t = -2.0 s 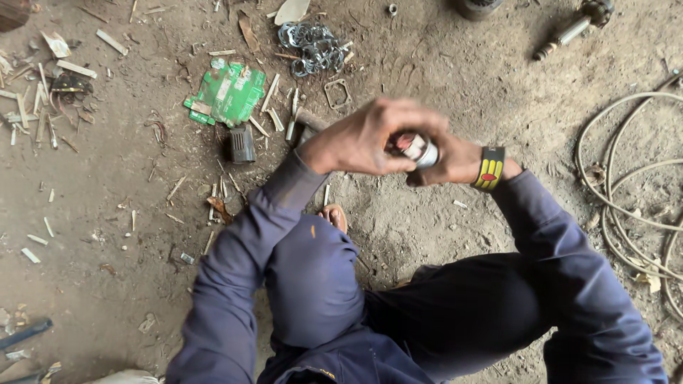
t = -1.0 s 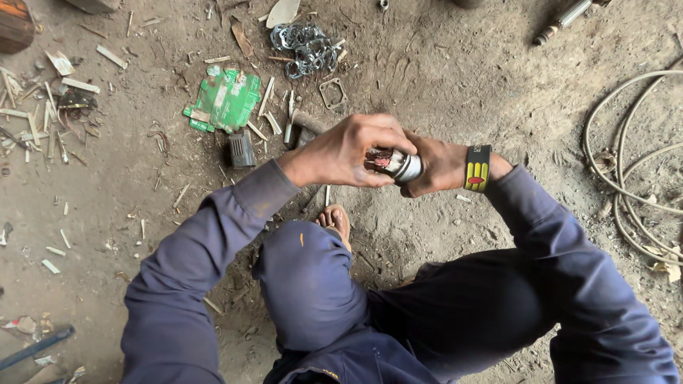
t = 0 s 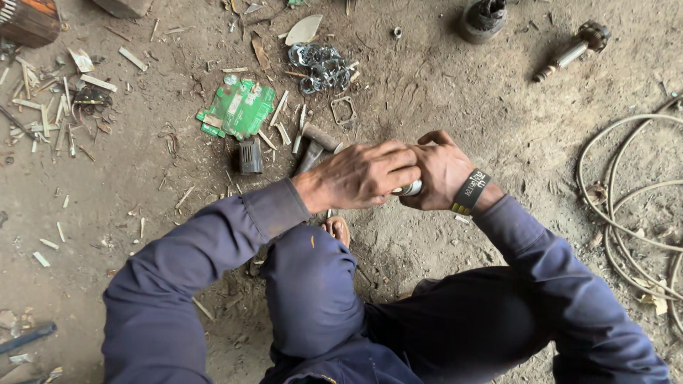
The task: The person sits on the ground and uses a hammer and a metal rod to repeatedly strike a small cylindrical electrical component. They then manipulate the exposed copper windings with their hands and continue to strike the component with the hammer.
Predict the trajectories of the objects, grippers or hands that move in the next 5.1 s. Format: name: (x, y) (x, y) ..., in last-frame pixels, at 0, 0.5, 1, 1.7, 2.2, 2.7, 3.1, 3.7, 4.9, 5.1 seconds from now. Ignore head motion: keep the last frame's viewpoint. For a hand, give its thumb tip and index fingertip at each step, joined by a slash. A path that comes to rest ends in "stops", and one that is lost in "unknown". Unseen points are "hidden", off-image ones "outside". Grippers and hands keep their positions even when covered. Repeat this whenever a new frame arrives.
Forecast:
small cylindrical motor stator with copper windings: (407, 187) (407, 183) (407, 178) (399, 195) (405, 183) (405, 180) (405, 177) (398, 167) (405, 160) (408, 156)
left hand: (390, 188)/(411, 175) (393, 184)/(404, 176) (395, 193)/(409, 167) (386, 195)/(396, 179) (383, 189)/(404, 166) (382, 190)/(400, 166) (389, 185)/(405, 159) (391, 180)/(392, 148) (407, 183)/(390, 145) (413, 179)/(394, 140)
right hand: (402, 196)/(395, 162) (401, 196)/(392, 165) (402, 194)/(397, 163) (404, 211)/(397, 190) (403, 197)/(397, 171) (402, 196)/(396, 171) (402, 193)/(395, 165) (402, 184)/(405, 157) (407, 177)/(412, 144) (410, 172)/(414, 141)

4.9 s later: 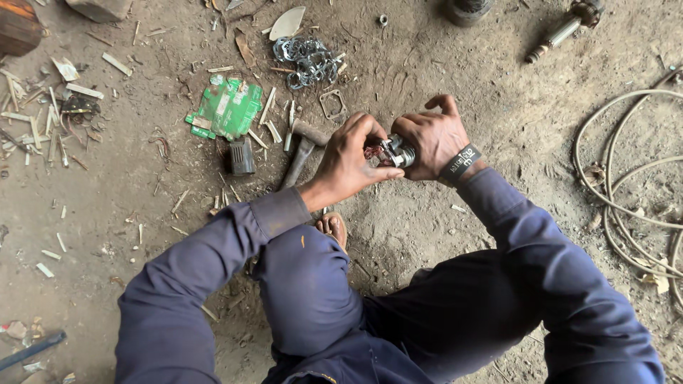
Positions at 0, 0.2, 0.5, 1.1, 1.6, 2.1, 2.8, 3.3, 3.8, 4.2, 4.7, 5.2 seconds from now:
small cylindrical motor stator with copper windings: (395, 153) (397, 148) (403, 140) (412, 146) (388, 180) (388, 183) (408, 163) (403, 176) (400, 172) (400, 169) (400, 162) (395, 158)
left hand: (398, 176)/(377, 138) (403, 172)/(382, 133) (392, 151)/(390, 130) (394, 165)/(396, 116) (374, 185)/(384, 167) (376, 197)/(377, 166) (352, 187)/(353, 126) (379, 185)/(397, 158) (377, 184)/(397, 152) (385, 183)/(380, 158) (381, 170)/(373, 159) (382, 167)/(375, 145)
right hand: (398, 170)/(400, 136) (401, 164)/(403, 132) (400, 151)/(409, 125) (404, 176)/(396, 150) (393, 208)/(389, 197) (395, 210)/(391, 192) (410, 186)/(404, 157) (404, 200)/(397, 182) (401, 196)/(397, 174) (401, 189)/(397, 166) (398, 181)/(397, 157) (393, 179)/(390, 151)

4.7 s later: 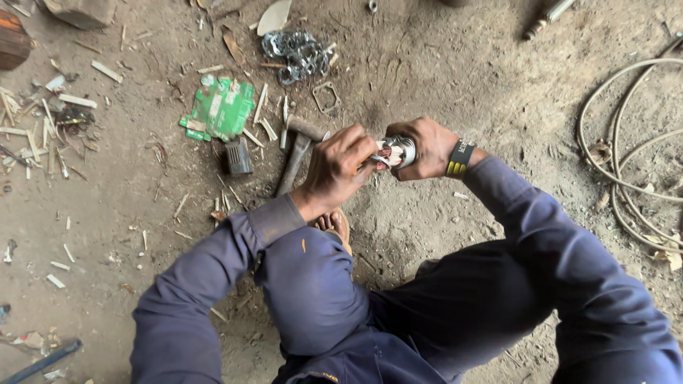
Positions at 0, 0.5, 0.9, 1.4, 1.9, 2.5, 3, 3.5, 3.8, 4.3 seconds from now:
small cylindrical motor stator with copper windings: (397, 153) (392, 149) (398, 133) (397, 141) (404, 133) (406, 126) (409, 127) (408, 129) (410, 118) (437, 88)
left hand: (379, 162)/(368, 152) (379, 159)/(370, 137) (392, 147)/(384, 108) (382, 152)/(387, 112) (392, 147)/(375, 121) (393, 137)/(367, 117) (390, 134)/(392, 126) (391, 125)/(385, 122) (393, 123)/(392, 96) (389, 104)/(380, 111)
right hand: (396, 172)/(394, 148) (391, 171)/(387, 141) (389, 153)/(398, 132) (398, 163)/(397, 137) (398, 155)/(404, 130) (396, 146)/(406, 120) (405, 147)/(410, 126) (400, 151)/(406, 136) (400, 145)/(403, 131) (418, 110)/(420, 102)

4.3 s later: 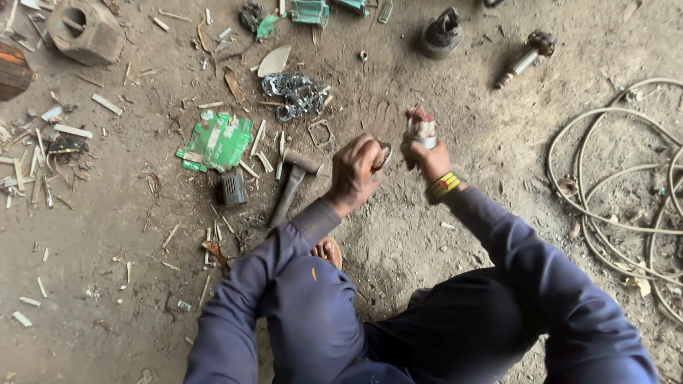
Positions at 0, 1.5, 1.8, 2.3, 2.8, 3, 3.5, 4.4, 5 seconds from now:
small cylindrical motor stator with copper windings: (424, 130) (399, 161) (399, 159) (395, 165) (400, 174) (400, 176) (394, 166) (394, 159) (385, 144)
thin ring-shaped metal lamination: (382, 156) (317, 122) stops
left hand: (382, 143)/(374, 150) (389, 181)/(390, 140) (406, 185)/(400, 139) (403, 185)/(393, 146) (401, 191)/(398, 159) (404, 191)/(397, 163) (390, 187)/(382, 154) (387, 186)/(381, 143) (364, 149)/(376, 126)
right hand: (407, 149)/(409, 142) (388, 182)/(398, 147) (401, 171)/(413, 143) (400, 170)/(411, 146) (395, 182)/(407, 153) (395, 183)/(405, 156) (400, 191)/(406, 139) (409, 190)/(409, 155) (400, 187)/(408, 150)

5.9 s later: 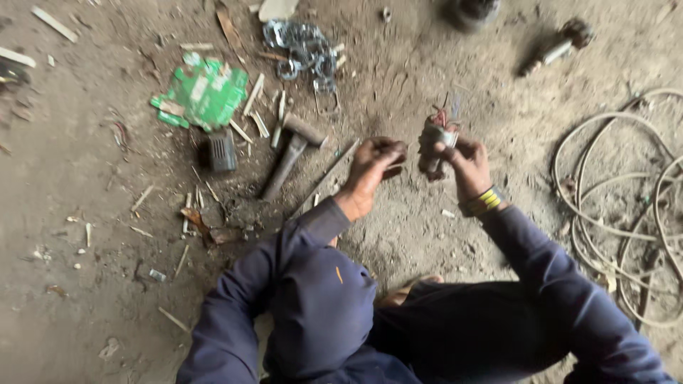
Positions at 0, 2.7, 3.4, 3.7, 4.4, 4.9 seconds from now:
small cylindrical motor stator with copper windings: (440, 141) hidden hidden (362, 185) stops
thin metal rod: (326, 178) (350, 184) (335, 175) (328, 170) (360, 186) (366, 184)
left hand: (398, 150)/(396, 150) (324, 198)/(344, 180) (331, 151)/(336, 147) (301, 188)/(305, 173) (306, 206)/(323, 191) (317, 208)/(329, 194)

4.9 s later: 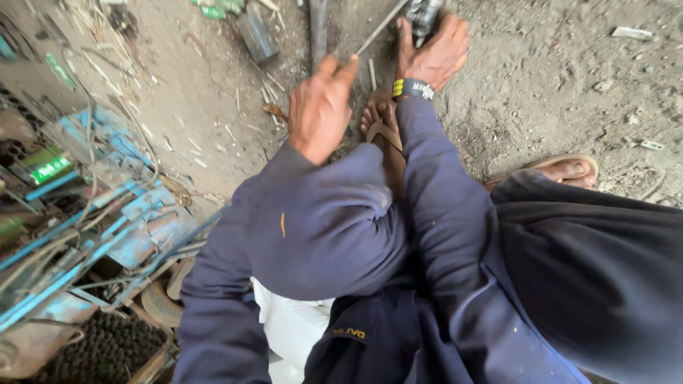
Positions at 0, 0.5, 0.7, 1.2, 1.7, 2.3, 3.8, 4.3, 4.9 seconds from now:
thin metal rod: (377, 32) (377, 35) (375, 36) (381, 22) (378, 24) (381, 13) hidden hidden hidden
left hand: (340, 84)/(353, 58) (349, 79)/(358, 56) (336, 85)/(350, 58) (359, 63)/(365, 40) (330, 75)/(352, 41) (324, 76)/(345, 39) outside outside outside
right hand: (400, 12)/(445, 7) (397, 10)/(442, 3) (398, 7)/outside (403, 10)/(446, 1) (412, 37)/(440, 20) (339, 68)/(346, 26) outside outside outside

